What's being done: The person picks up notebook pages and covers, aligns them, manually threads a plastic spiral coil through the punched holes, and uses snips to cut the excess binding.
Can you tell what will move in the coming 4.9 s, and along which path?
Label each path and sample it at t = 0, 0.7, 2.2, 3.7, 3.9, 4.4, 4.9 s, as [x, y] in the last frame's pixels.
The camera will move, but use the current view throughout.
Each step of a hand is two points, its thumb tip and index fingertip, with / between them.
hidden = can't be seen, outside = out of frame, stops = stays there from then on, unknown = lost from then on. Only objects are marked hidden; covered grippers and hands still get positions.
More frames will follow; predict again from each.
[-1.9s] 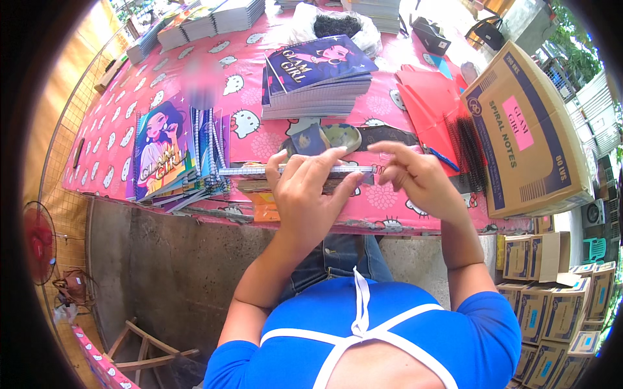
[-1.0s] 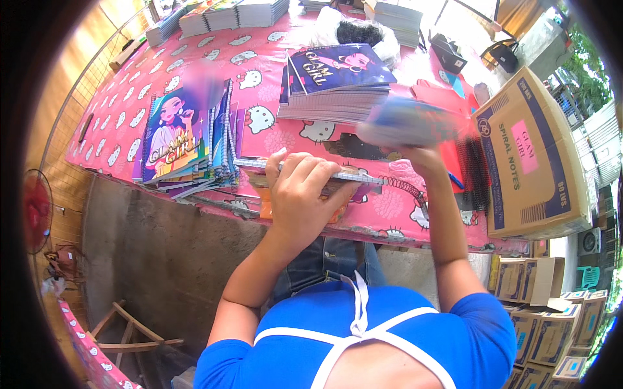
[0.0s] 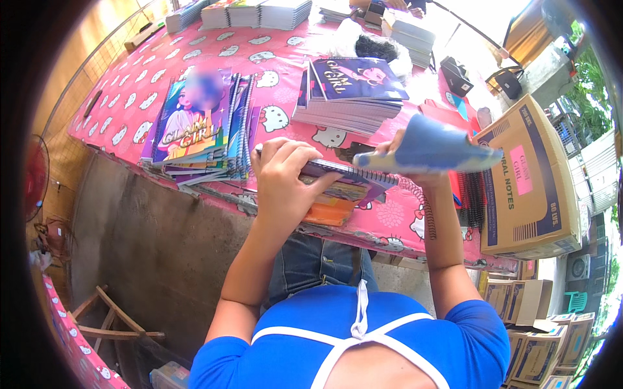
blue slide sandal: [430, 151] [383, 117] [378, 152] stops
orange slotted notebook holder: [331, 206] [331, 206] [331, 206] [331, 206] [311, 196] [310, 134] [309, 125]
blue-handled snips: [457, 201] [457, 201] [425, 197] [447, 187] stops
purple and turquoise Glam Girl notebook: [331, 173] [333, 175] [296, 162] [196, 119] [196, 119] [196, 119] [223, 119]
stack of colorful spiral notebooks: [202, 128] [202, 128] [202, 128] [202, 128] [202, 128] [202, 128] [220, 127]
black spiral coil: [409, 186] [366, 172] [342, 170] [228, 112] [228, 112] [228, 112] [260, 106]
left hand: [332, 174]/[318, 159] [306, 168]/[287, 149] [328, 212]/[321, 209] [206, 78]/[183, 62] [163, 87]/[157, 96] [159, 105]/[184, 109] [182, 108]/[200, 114]
right hand: [379, 165]/[375, 142] [362, 150]/[352, 124] [419, 206]/[423, 186] [387, 93]/[399, 76] [337, 190]/[331, 157] [330, 134]/[338, 104] [277, 104]/[260, 123]

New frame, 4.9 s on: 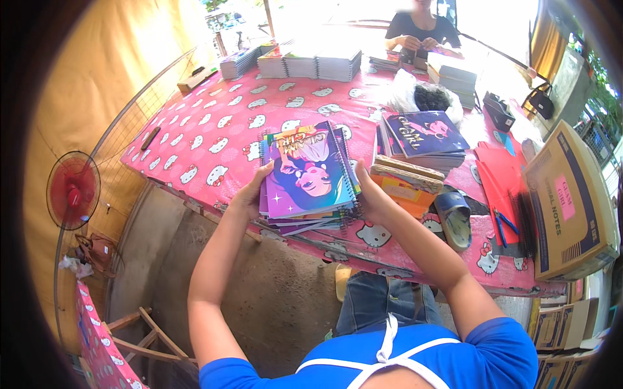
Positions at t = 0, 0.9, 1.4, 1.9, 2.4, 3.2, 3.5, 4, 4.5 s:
purple and turquoise Glam Girl notebook: [307, 173] [304, 174] [312, 228] [322, 245] [461, 270] [460, 272] [447, 284] [453, 275] [467, 275]
stack of colorful spiral notebooks: [308, 182] [307, 184] [312, 227] [319, 234] [473, 236] [489, 244] [479, 253] [484, 258] [494, 253]
black spiral coil: [343, 162] [341, 164] [346, 203] [357, 221] hidden hidden hidden hidden hidden
left hand: [268, 161]/[282, 167] [263, 165]/[281, 173] [264, 230]/[288, 225] [274, 274]/[288, 255] [408, 286]/[447, 220] [431, 247]/[467, 209] [413, 261]/[472, 195] [421, 254]/[473, 215] [451, 256]/[485, 218]
right hand: [359, 162]/[341, 177] [366, 184]/[357, 190] [333, 191]/[325, 211] [349, 223]/[331, 214] [484, 307]/[493, 258] [456, 308]/[473, 279] [442, 316]/[466, 283] [453, 307]/[484, 278] [451, 305]/[475, 280]

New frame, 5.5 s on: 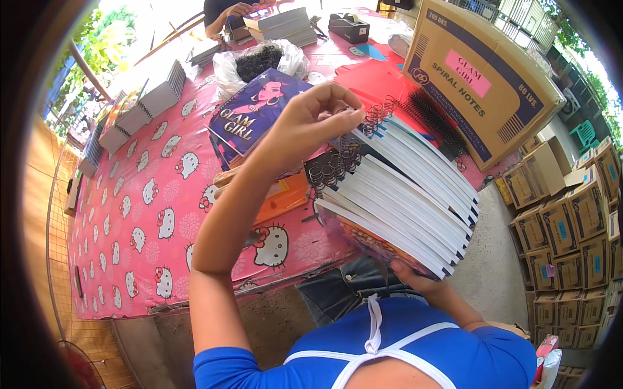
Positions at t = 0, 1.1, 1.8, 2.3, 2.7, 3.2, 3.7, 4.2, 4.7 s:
purple and turquoise Glam Girl notebook: [375, 243] [385, 243] [377, 250] [369, 245] [364, 242] [376, 241] [165, 263] [147, 253] [144, 252]
stack of colorful spiral notebooks: [401, 197] [406, 197] [403, 201] [414, 188] [401, 199] [406, 201] [168, 255] [158, 253] [159, 255]
left hand: [357, 119]/[354, 103] [350, 237]/[374, 207] [361, 189]/[357, 116] [451, 274]/[458, 162] [367, 266]/[402, 89] [345, 239]/[374, 199] [129, 205]/[147, 197] [128, 221]/[146, 223] [113, 266]/[136, 235]
right hand: [388, 269]/[402, 232] [390, 288]/[397, 247] [383, 287]/[385, 254] [388, 277]/[393, 243] [379, 268]/[420, 217] [390, 278]/[386, 256] [183, 205]/[206, 174] [155, 213]/[192, 207] [170, 247]/[192, 215]

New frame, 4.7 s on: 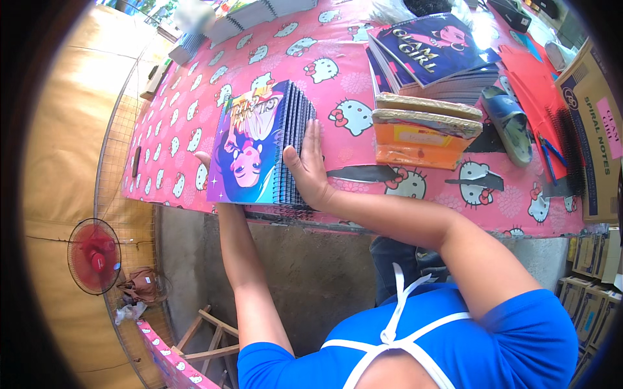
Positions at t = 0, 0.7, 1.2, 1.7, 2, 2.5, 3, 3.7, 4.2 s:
orange slotted notebook holder: [425, 131] [411, 159] [425, 201] stops
dark blue Glam Girl notebook: [435, 48] [435, 48] [435, 47] [455, 127] [422, 136] [406, 156] [402, 159] [400, 155] [423, 155]
left hand: [190, 153]/[231, 125] [256, 265]/[228, 204] [422, 154]/[388, 118] [414, 159]/[334, 88] [386, 154]/[340, 106] [366, 183]/[356, 167] [360, 186]/[355, 175] [362, 185]/[333, 169] [386, 188]/[344, 168]
right hand: [283, 151]/[314, 123] [448, 149]/[432, 123] [432, 86]/[423, 70] [491, 151]/[495, 122] [458, 172]/[460, 153] [441, 204]/[454, 154] [441, 199]/[453, 160] [447, 195]/[452, 160] [454, 193]/[457, 163]

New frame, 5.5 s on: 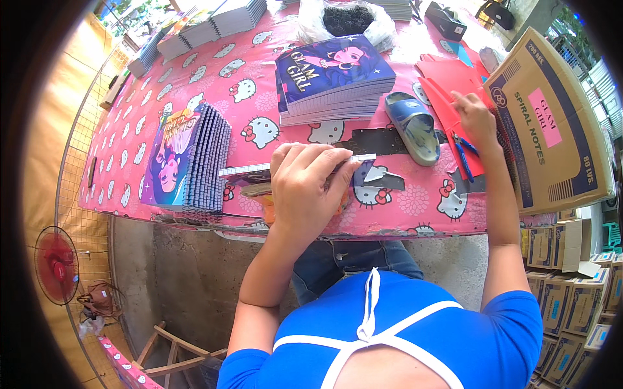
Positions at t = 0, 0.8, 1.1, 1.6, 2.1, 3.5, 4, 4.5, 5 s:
blue slide sandal: [413, 127] [413, 127] [406, 123] [455, 121] [419, 137] [271, 135] [322, 141] [330, 144] [330, 144]
blue-handled snips: [463, 153] [463, 153] [463, 153] [463, 153] [463, 153] [463, 153] [463, 153] [444, 157] [348, 252]
dark blue Glam Girl notebook: [297, 169] [298, 169] [301, 178] [305, 175] [304, 174] [320, 163] [312, 168] [278, 173] [278, 175]
black spiral coil: hidden [390, 157] [409, 177] [408, 175] [399, 174] [315, 157] [302, 160] [324, 173] [323, 174]
left hand: [355, 165]/[346, 157] [351, 169]/[342, 156] [349, 181]/[345, 165] [353, 184]/[336, 173] [350, 183]/[333, 165] [254, 173]/[231, 152] [239, 173]/[227, 165] [316, 223]/[310, 213] [304, 219]/[301, 220]
right hand: [460, 106]/[455, 97] [378, 166]/[381, 148] [399, 137]/[403, 132] [424, 132]/[424, 113] [384, 144]/[385, 128] [301, 144]/[282, 123] [369, 163]/[370, 145] [440, 171]/[442, 152] [360, 241]/[342, 238]

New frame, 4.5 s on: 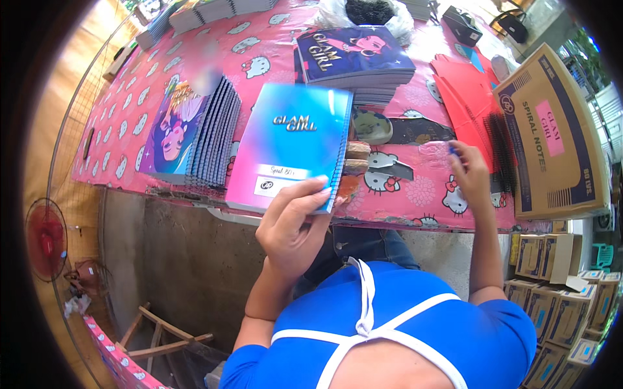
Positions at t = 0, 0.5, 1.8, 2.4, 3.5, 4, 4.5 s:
blue slide sandal: [370, 127] [370, 127] [370, 127] [370, 127] [370, 127] [370, 127] [404, 96]
blue-handled snips: [455, 152] [367, 230] [465, 161] stops
dark blue Glam Girl notebook: [292, 148] [292, 149] [176, 125] stops
dark blue Glam Girl notebook: [353, 53] [353, 53] [324, 96] [316, 153] stops
black spiral coil: [343, 151] [343, 151] [201, 122] stops
black spiral coil: hidden hidden hidden hidden [425, 152] [400, 158] [420, 167]
left hand: [330, 201]/[328, 188] [320, 195]/[320, 194] [256, 103]/[249, 90] [284, 163]/[237, 129] [380, 160]/[375, 149] [372, 165]/[362, 149] [375, 165]/[359, 150]
right hand: [448, 165]/[452, 147] [375, 222]/[355, 218] [372, 133]/[373, 107] [369, 186]/[384, 146] [414, 161]/[415, 145] [407, 156]/[403, 146] [400, 121]/[397, 104]

